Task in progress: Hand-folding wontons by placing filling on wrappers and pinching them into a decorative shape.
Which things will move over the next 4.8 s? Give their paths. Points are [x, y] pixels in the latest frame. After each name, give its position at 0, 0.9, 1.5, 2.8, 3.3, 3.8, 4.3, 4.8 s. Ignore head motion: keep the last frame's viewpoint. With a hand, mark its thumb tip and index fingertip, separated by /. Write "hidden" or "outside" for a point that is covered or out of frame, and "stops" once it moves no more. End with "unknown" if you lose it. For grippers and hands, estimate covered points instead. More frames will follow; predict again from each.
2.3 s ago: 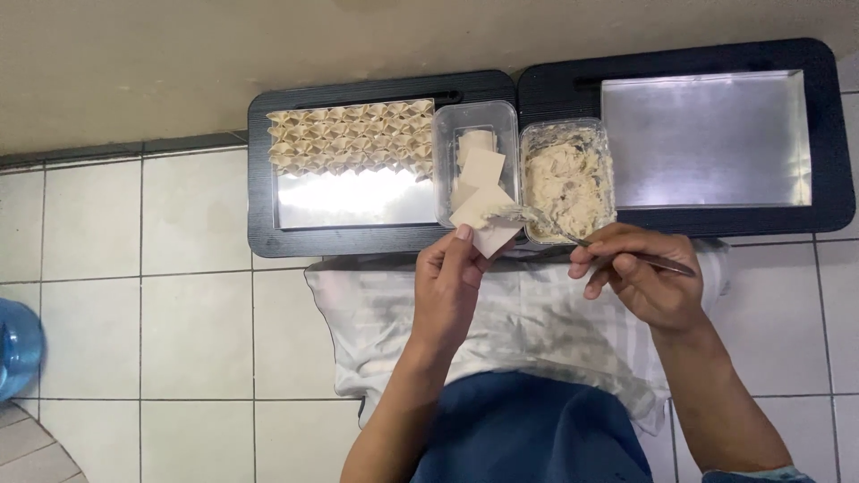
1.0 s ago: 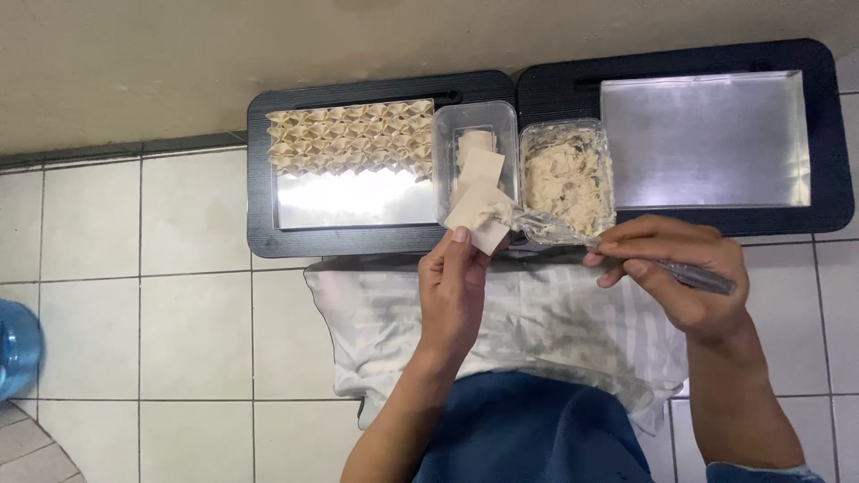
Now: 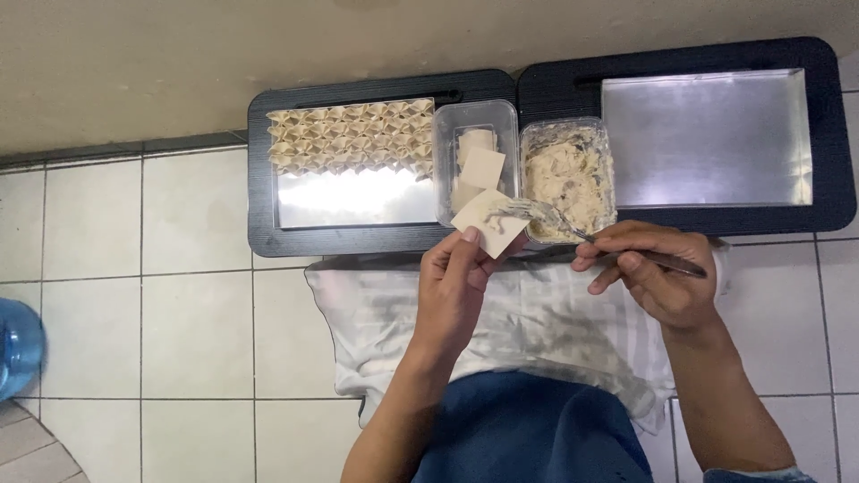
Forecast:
square wonton wrapper: [490, 223] [479, 216] [481, 213] [480, 219] [480, 220] [485, 223] [477, 220] [470, 212]
metal fork: [599, 244] [603, 268] [593, 272] [602, 263] [606, 268] stops
left hand: [469, 232]/[495, 254] [457, 232]/[493, 220] [467, 232]/[499, 231] [458, 232]/[490, 246] [459, 235]/[491, 241] [461, 227]/[498, 223] [452, 231]/[487, 232] [447, 222]/[482, 219]
right hand: [624, 259]/[607, 240] [623, 292]/[605, 278] [604, 296]/[588, 273] [613, 285]/[601, 268] [611, 290]/[601, 275] [603, 291]/[593, 263] [616, 298]/[600, 277] [625, 294]/[603, 273]

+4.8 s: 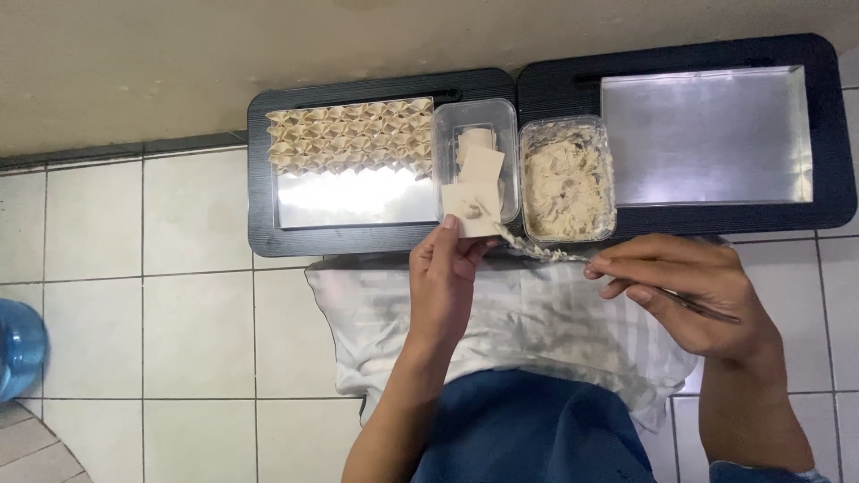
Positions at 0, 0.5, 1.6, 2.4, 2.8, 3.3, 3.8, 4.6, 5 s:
square wonton wrapper: [471, 211] [475, 210] [486, 222] [483, 222] [487, 222] [484, 222] [500, 223] [497, 220] [492, 216]
metal fork: [607, 268] [679, 232] [647, 203] [662, 199] [648, 201] [663, 195] [668, 212] [625, 232] [615, 241]
left hand: [448, 220]/[484, 217] [453, 222]/[485, 210] [462, 230]/[492, 219] [459, 232]/[487, 221] [462, 230]/[494, 222] [461, 228]/[494, 220] [480, 232]/[505, 240] [477, 232]/[507, 240] [475, 234]/[506, 223]
right hand: [628, 293]/[605, 271] [699, 241]/[686, 223] [648, 192]/[630, 201] [673, 186]/[655, 195] [660, 189]/[639, 195] [688, 183]/[666, 187] [706, 201]/[683, 202] [654, 237]/[636, 229] [636, 258]/[625, 245]

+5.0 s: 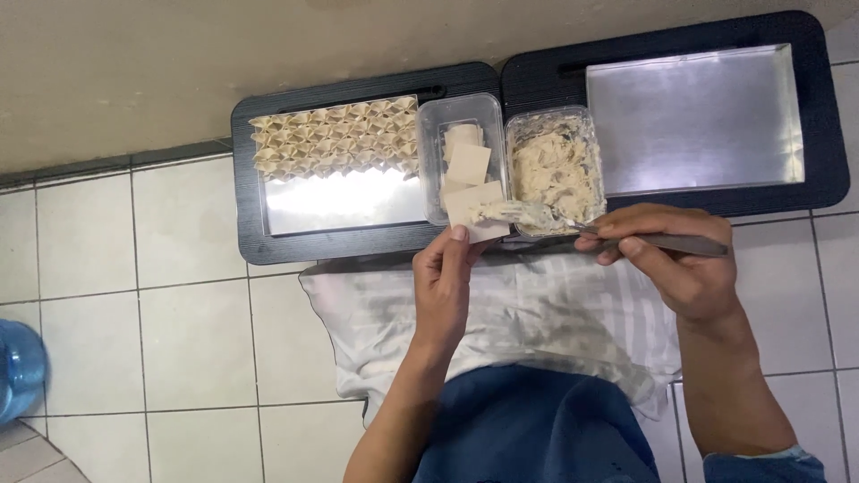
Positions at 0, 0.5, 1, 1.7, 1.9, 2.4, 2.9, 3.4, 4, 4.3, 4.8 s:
square wonton wrapper: [476, 213] [468, 212] [472, 219] [477, 216] [478, 220] [470, 212] [465, 214] [468, 215] [453, 209] [460, 209] [468, 218]
metal fork: [600, 232] [595, 243] [590, 240] [590, 243] [592, 240] [598, 245] [601, 242] [588, 250] [633, 228] [592, 221] [581, 218]
left hand: [460, 232]/[491, 219] [455, 231]/[483, 211] [452, 230]/[482, 242] [451, 233]/[483, 232] [449, 229]/[484, 228] [450, 234]/[482, 219] [443, 230]/[478, 217] [449, 228]/[484, 218] [435, 224]/[467, 232] [438, 220]/[459, 241] [444, 226]/[470, 240]
right hand: [622, 247]/[610, 235] [605, 255]/[595, 241] [615, 256]/[596, 242] [604, 263]/[587, 245] [618, 261]/[601, 247] [619, 263]/[598, 243] [619, 261]/[601, 247] [609, 275]/[592, 249] [642, 239]/[634, 217] [601, 236]/[588, 217] [600, 245]/[598, 213]

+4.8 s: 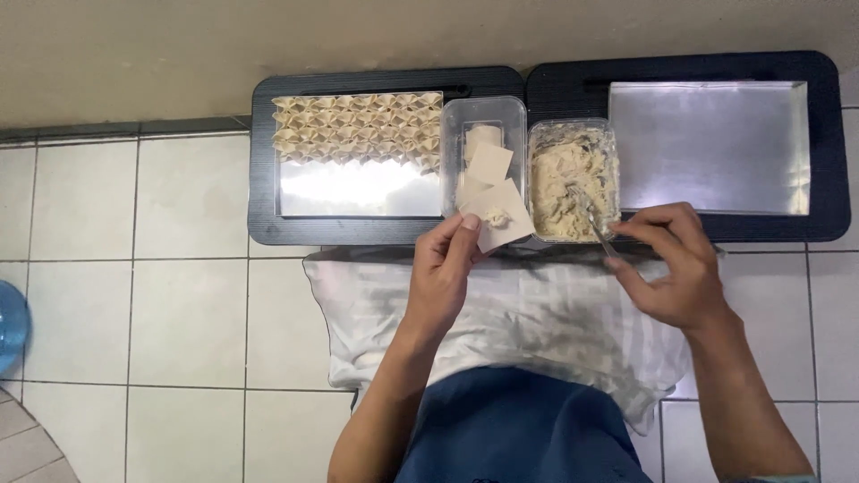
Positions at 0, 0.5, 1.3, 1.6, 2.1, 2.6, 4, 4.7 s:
square wonton wrapper: [495, 217] [504, 223] [515, 234] [514, 234] [512, 230] [517, 231] [517, 231] [517, 241]
left hand: [472, 223]/[494, 239] [479, 227]/[489, 255] [547, 283]/[541, 242] [529, 245]/[530, 231] [528, 242]/[523, 235] [534, 239]/[529, 235] [520, 251]/[514, 237] [524, 255]/[521, 242]
right hand: [613, 260]/[615, 227] [527, 241]/[533, 234] [533, 225]/[543, 228] [532, 225]/[540, 231] [534, 216]/[537, 226] [531, 223]/[540, 211] [534, 228]/[542, 210] [531, 231]/[540, 222]

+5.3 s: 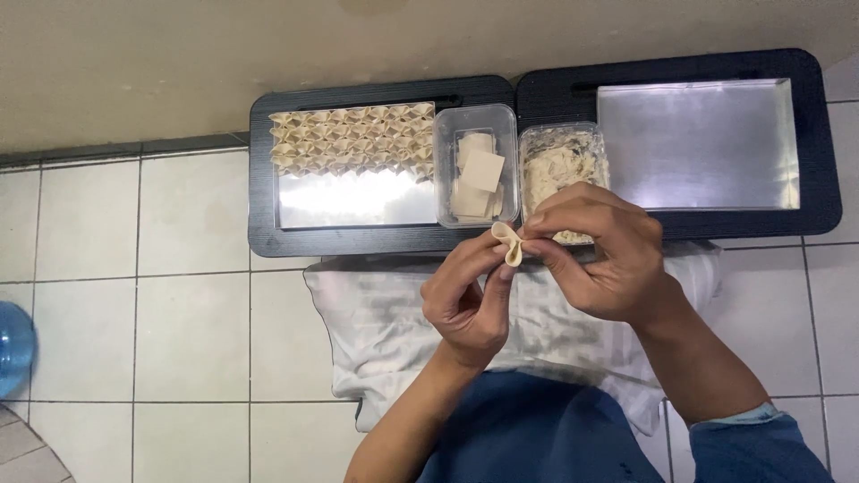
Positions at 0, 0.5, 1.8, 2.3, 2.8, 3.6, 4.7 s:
square wonton wrapper: [509, 243] [508, 240] [512, 245] [510, 254] stops
left hand: [512, 260]/[510, 247] [520, 255]/[512, 245] [503, 258]/[502, 249] stops
right hand: [521, 234]/[527, 224] [523, 231]/[528, 222] [532, 251]/[535, 215] [518, 257]/[527, 213] stops

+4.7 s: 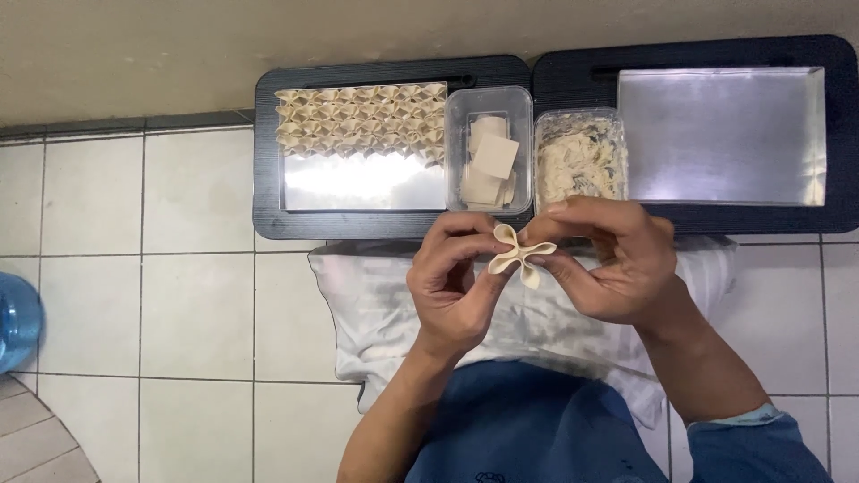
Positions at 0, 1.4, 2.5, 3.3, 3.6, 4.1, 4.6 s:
square wonton wrapper: [519, 254] [503, 254] [476, 233] [458, 232] [452, 217] [425, 200] [402, 196]
left hand: [518, 257]/[510, 247] [496, 264]/[490, 249] [467, 237]/[461, 232] [456, 244]/[447, 235] [452, 221]/[447, 218] [427, 203]/[417, 199] [410, 201]/[398, 193]
right hand: [528, 251]/[553, 207] [514, 261]/[541, 228] [500, 221]/[490, 211] [531, 305]/[528, 287] [629, 466]/[628, 449] [555, 160]/[549, 145] [559, 274]/[532, 237]

